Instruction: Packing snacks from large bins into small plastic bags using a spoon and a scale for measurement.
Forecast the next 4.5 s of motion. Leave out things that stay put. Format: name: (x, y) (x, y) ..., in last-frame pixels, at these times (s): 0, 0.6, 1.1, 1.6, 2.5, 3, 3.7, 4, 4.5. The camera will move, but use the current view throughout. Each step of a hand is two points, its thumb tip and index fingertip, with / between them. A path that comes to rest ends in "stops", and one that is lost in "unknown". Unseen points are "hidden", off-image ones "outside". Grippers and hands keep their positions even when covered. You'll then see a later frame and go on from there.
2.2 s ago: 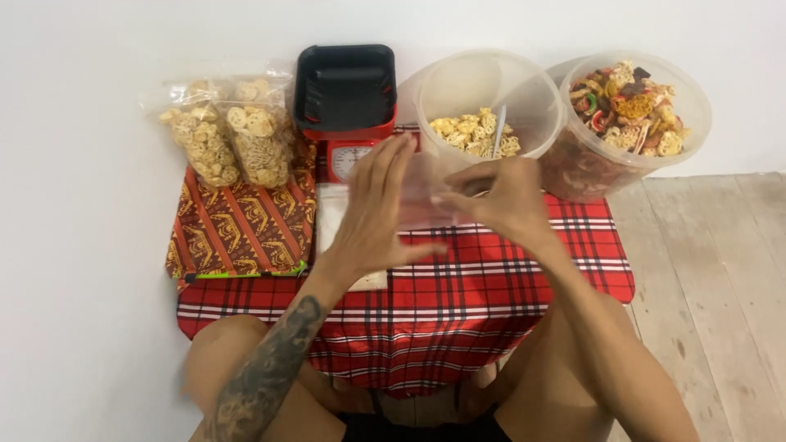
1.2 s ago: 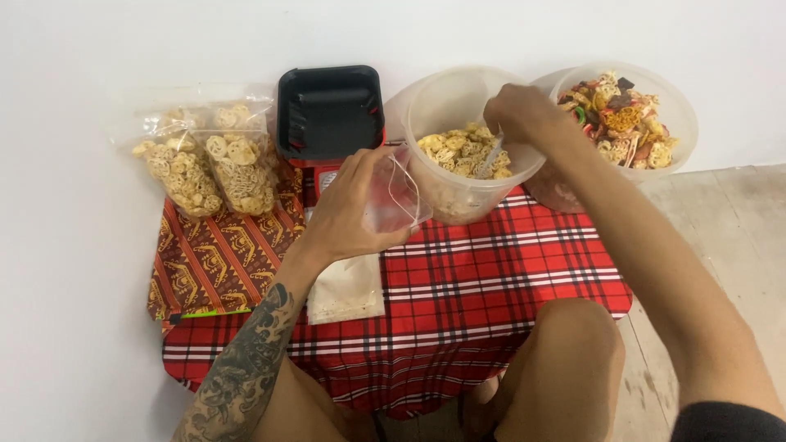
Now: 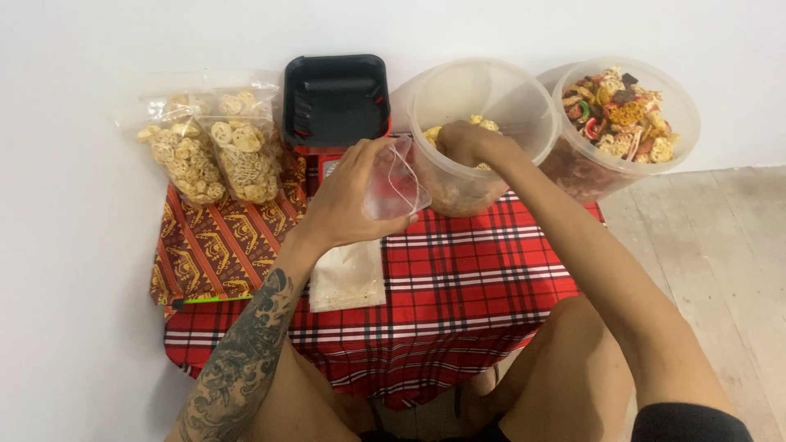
clear zip bag: (395, 185) (399, 195) (416, 218) (427, 231) (397, 196) stops
metal spoon: hidden (483, 109) (531, 141) (547, 169) (498, 160) (494, 165) (505, 164) (524, 139) (480, 143)
clear bin of yellow snacks: (480, 135) (480, 135) (481, 142) (492, 162) (489, 171) stops
left hand: (410, 225)/(395, 145) (424, 228)/(405, 153) (442, 213)/(427, 147) (448, 243)/(432, 173) (418, 238)/(403, 155) (414, 236)/(400, 152) (420, 237)/(403, 155) (425, 230)/(399, 149) (429, 227)/(399, 145)
right hand: (447, 169)/(447, 162) (481, 105)/(476, 100) (528, 124)/(537, 131) (557, 144)/(552, 157) (497, 147)/(503, 153) (505, 146)/(502, 157) (535, 136)/(527, 146) (562, 108)/(554, 113) (510, 111)/(504, 143)

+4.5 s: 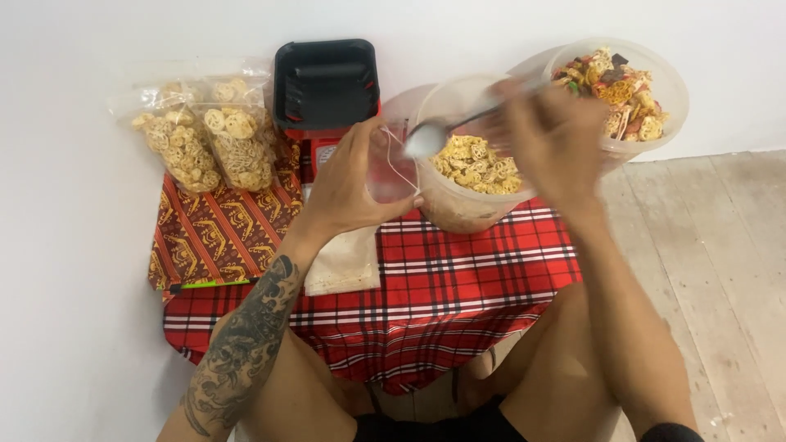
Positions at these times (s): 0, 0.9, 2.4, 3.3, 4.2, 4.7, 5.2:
metal spoon: (469, 119) (483, 137) (464, 144) (449, 132) (474, 150) (489, 144) (466, 121)
right hand: (499, 86)/(494, 119) (495, 111)/(494, 131) (484, 118)/(481, 129) (461, 106)/(464, 126) (475, 132)/(473, 143) (518, 114)/(509, 125) (501, 90)/(492, 96)

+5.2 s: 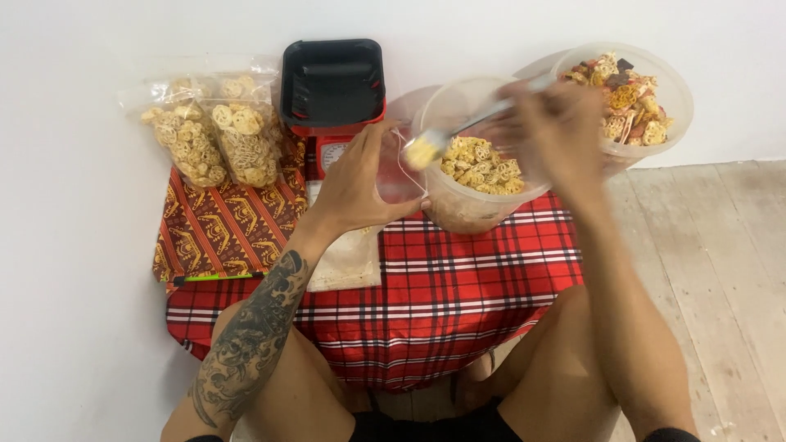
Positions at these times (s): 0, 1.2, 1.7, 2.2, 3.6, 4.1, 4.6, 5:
metal spoon: (473, 120) (486, 147) (509, 122) (431, 145) (503, 131) (432, 145) (487, 151) (482, 152)
right hand: (508, 90)/(499, 96) (516, 116)/(509, 127) (549, 93)/(539, 104) (440, 127)/(435, 147) (540, 99)/(535, 111) (440, 124)/(436, 147) (495, 125)/(498, 141) (487, 132)/(487, 150)

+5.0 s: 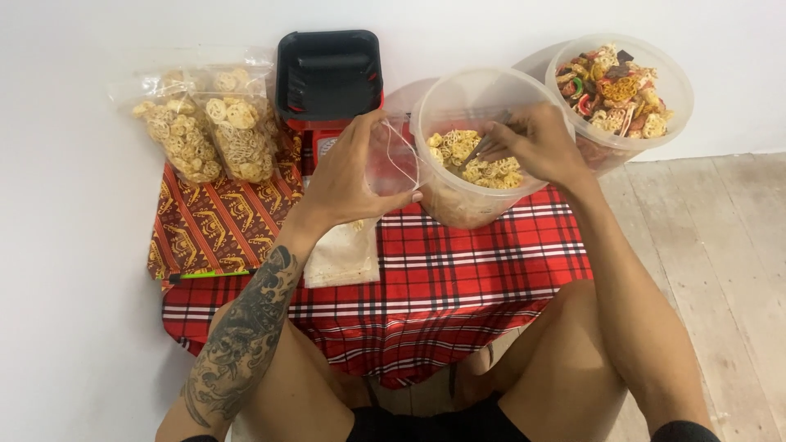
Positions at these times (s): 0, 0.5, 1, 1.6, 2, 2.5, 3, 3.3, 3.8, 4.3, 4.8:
metal spoon: (480, 146) (493, 133) (510, 112) (413, 150) (410, 158) (516, 80) (498, 123) (492, 132) (481, 139) (501, 132) (491, 102)
right hand: (485, 126)/(485, 144) (527, 105)/(519, 116) (552, 83)/(539, 90) (435, 150)/(422, 153) (432, 155)/(422, 160) (593, 43)/(557, 54) (501, 114)/(497, 114) (501, 113)/(497, 118) (499, 113)/(489, 125) (546, 99)/(536, 111) (534, 61)/(524, 67)

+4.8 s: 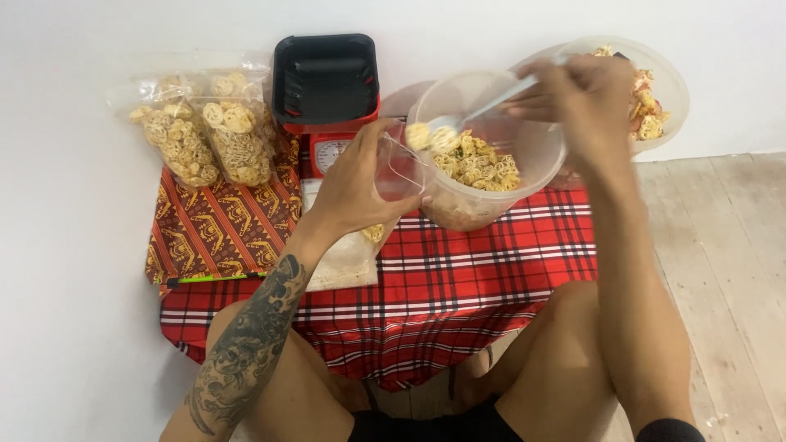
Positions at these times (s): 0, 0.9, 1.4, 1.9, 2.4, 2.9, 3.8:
clear zip bag: (395, 173) (394, 164) (398, 163) (400, 139) (424, 110) (421, 96) (412, 90)
metal spoon: (489, 106) (476, 96) (482, 135) (490, 117) stops
left hand: (425, 198)/(396, 122) (427, 185)/(389, 100) (433, 171)/(381, 99) (449, 145)/(364, 79) (378, 166)/(382, 160) (378, 155)/(383, 149) (385, 163)/(387, 156)
right hand: (532, 66)/(522, 71) (539, 62)/(520, 74) (492, 107)/(496, 95) (420, 201)/(428, 174) (448, 146)/(448, 138) (449, 159)/(448, 153) (428, 170)/(427, 165)

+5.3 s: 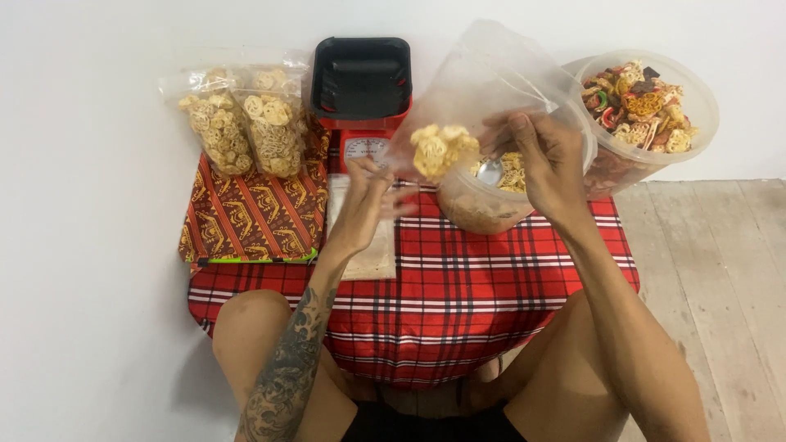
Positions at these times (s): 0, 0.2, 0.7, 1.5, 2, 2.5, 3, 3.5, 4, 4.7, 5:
clear zip bag: (473, 108) (451, 143) (427, 187) (434, 169) (428, 168) (381, 163) (379, 158) (415, 152) (434, 173) (426, 172) (411, 149)
left hand: (387, 170)/(376, 164) (413, 180)/(377, 135) (421, 188)/(419, 174) (419, 186)/(417, 176) (419, 183)/(414, 169) (432, 175)/(341, 111) (421, 168)/(343, 99) (415, 197)/(406, 175) (423, 185)/(421, 174) (430, 183)/(419, 163) (439, 177)/(348, 110)
right hand: (517, 112)/(492, 121) (483, 139)/(473, 158) (431, 196)/(437, 186) (433, 194)/(436, 181) (438, 184)/(443, 178) (399, 223)/(406, 165) (408, 244)/(396, 193) (428, 190)/(425, 173) (436, 198)/(440, 185) (429, 210)/(433, 192) (412, 215)/(426, 188)

